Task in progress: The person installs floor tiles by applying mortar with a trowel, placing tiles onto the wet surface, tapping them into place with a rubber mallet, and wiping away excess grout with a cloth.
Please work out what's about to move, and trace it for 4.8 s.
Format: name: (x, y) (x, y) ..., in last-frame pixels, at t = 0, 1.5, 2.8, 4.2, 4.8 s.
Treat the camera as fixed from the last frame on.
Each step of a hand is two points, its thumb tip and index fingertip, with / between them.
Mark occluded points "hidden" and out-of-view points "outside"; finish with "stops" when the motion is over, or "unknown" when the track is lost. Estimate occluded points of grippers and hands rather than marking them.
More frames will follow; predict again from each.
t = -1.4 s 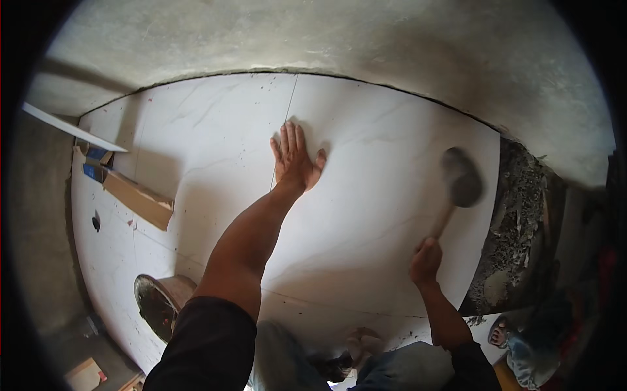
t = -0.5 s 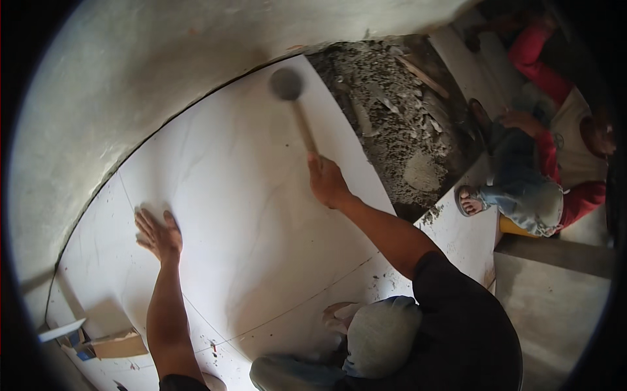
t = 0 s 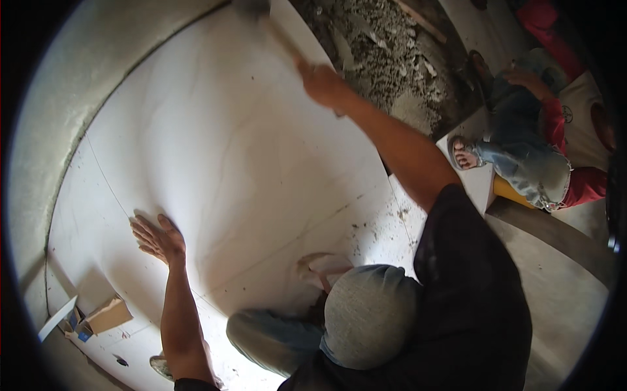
rubber mallet with wooden handle: (266, 22) (325, 170) (360, 171) (326, 157) (340, 144)
right hand: (296, 67)/(311, 93) (358, 206)/(365, 202) (367, 216)/(374, 223) (348, 203)/(350, 209) (335, 180)/(339, 178)

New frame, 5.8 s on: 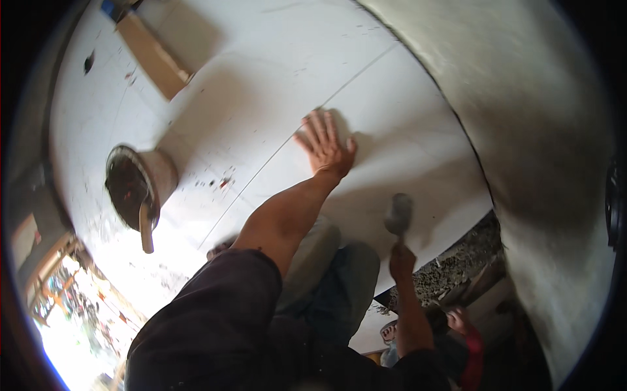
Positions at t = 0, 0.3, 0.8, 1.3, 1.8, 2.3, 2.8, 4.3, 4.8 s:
rubber mallet with wooden handle: (399, 222) (408, 228) (410, 235) (353, 200) (369, 217) (382, 200) (419, 224) (386, 217) (380, 203)
left hand: (351, 140)/(326, 114) (329, 158)/(311, 129) (333, 159)/(313, 128) (290, 182)/(257, 169) unknown
right hand: (396, 246)/(396, 249) (400, 233)/(398, 222) (394, 235)/(394, 228) (371, 225)/(373, 222) (370, 229)/(368, 218) (376, 224)/(377, 217) (391, 229)/(393, 217) (387, 234)/(387, 229) (380, 226)/(385, 223)

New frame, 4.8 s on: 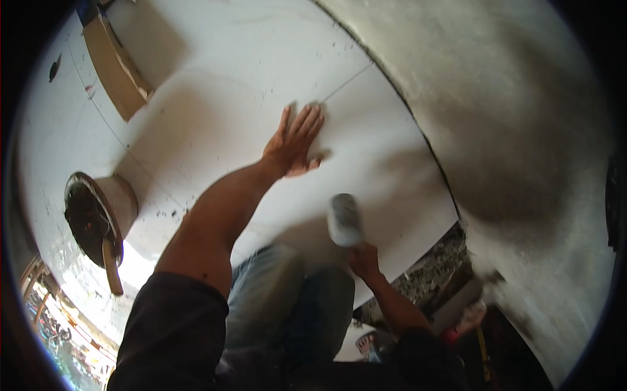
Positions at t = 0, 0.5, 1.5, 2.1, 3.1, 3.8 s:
rubber mallet with wooden handle: (347, 225) (359, 231) (407, 253) (412, 267) (370, 237) (372, 234)
left hand: (321, 159)/(322, 120) (347, 119)/(351, 83) (336, 111)/(339, 78) (311, 159)/(309, 124) (281, 215)/(264, 183) (275, 209)/(260, 178)
right hand: (348, 248)/(352, 244) (351, 256)/(354, 250) (372, 262)/(367, 263) (370, 269)/(365, 272) (368, 265)/(373, 267) (362, 258)/(363, 259)

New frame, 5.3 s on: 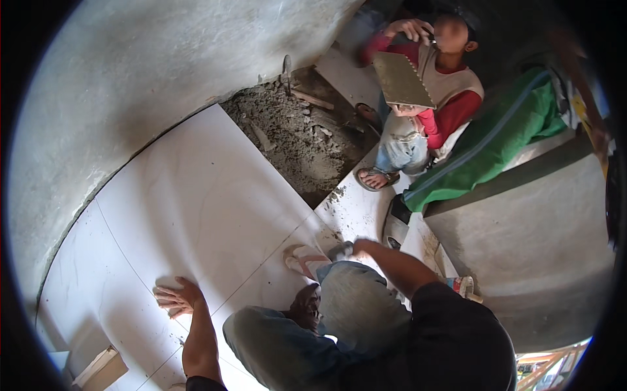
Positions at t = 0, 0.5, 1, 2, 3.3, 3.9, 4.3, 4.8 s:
metal putty knife: (287, 76) (287, 76) (296, 71) (324, 114) (104, 205) (108, 205) (101, 206) (123, 248)
left hand: (173, 280)/(154, 290) (178, 295)/(156, 298) (205, 368)/(191, 365) (206, 360)/(191, 356) (252, 341)/(237, 336) stops
right hand: (344, 257)/(353, 252) (297, 111)/(307, 107) (301, 61)/(294, 67) (338, 116)/(339, 109) (109, 214)/(114, 217) (113, 215)/(116, 216) (110, 210)/(111, 214) (136, 254)/(139, 260)

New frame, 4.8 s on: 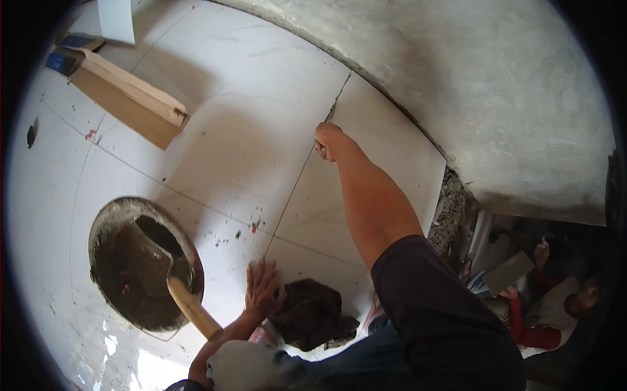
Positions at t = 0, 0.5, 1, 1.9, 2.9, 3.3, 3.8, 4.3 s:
metal putty knife: (329, 117) (314, 161) (300, 179) (281, 229) (310, 249) (300, 241) (345, 261) (364, 268)
right hand: (322, 133)/(318, 138) (309, 175)/(305, 184) (305, 174)/(303, 192) (282, 241)/(279, 254) (322, 270)/(328, 268) (318, 254)/(323, 247) (359, 269)/(361, 263) (377, 278)/(376, 272)

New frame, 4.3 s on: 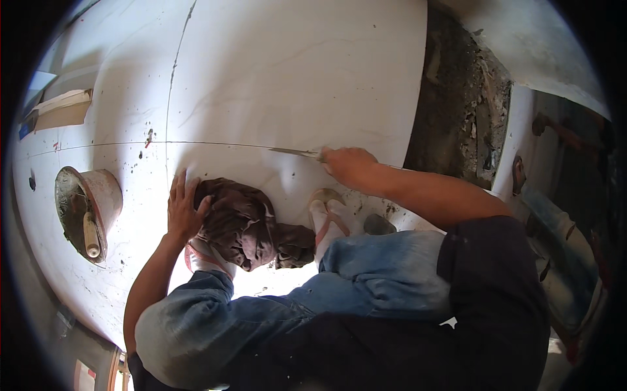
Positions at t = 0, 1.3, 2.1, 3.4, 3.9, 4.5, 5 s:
metal putty knife: (304, 153) (317, 157) (333, 161) (344, 161) (335, 160) (339, 164) (356, 166)
left hand: (204, 201)/(193, 177) (207, 231)/(193, 203) (202, 237)/(191, 208) (201, 238)/(188, 210) unknown
right hand: (327, 166)/(328, 157) (339, 168)/(345, 160) (352, 171)/(356, 163) (364, 174)/(366, 166) (359, 172)/(363, 165) (362, 176)/(366, 169) (374, 177)/(379, 168)

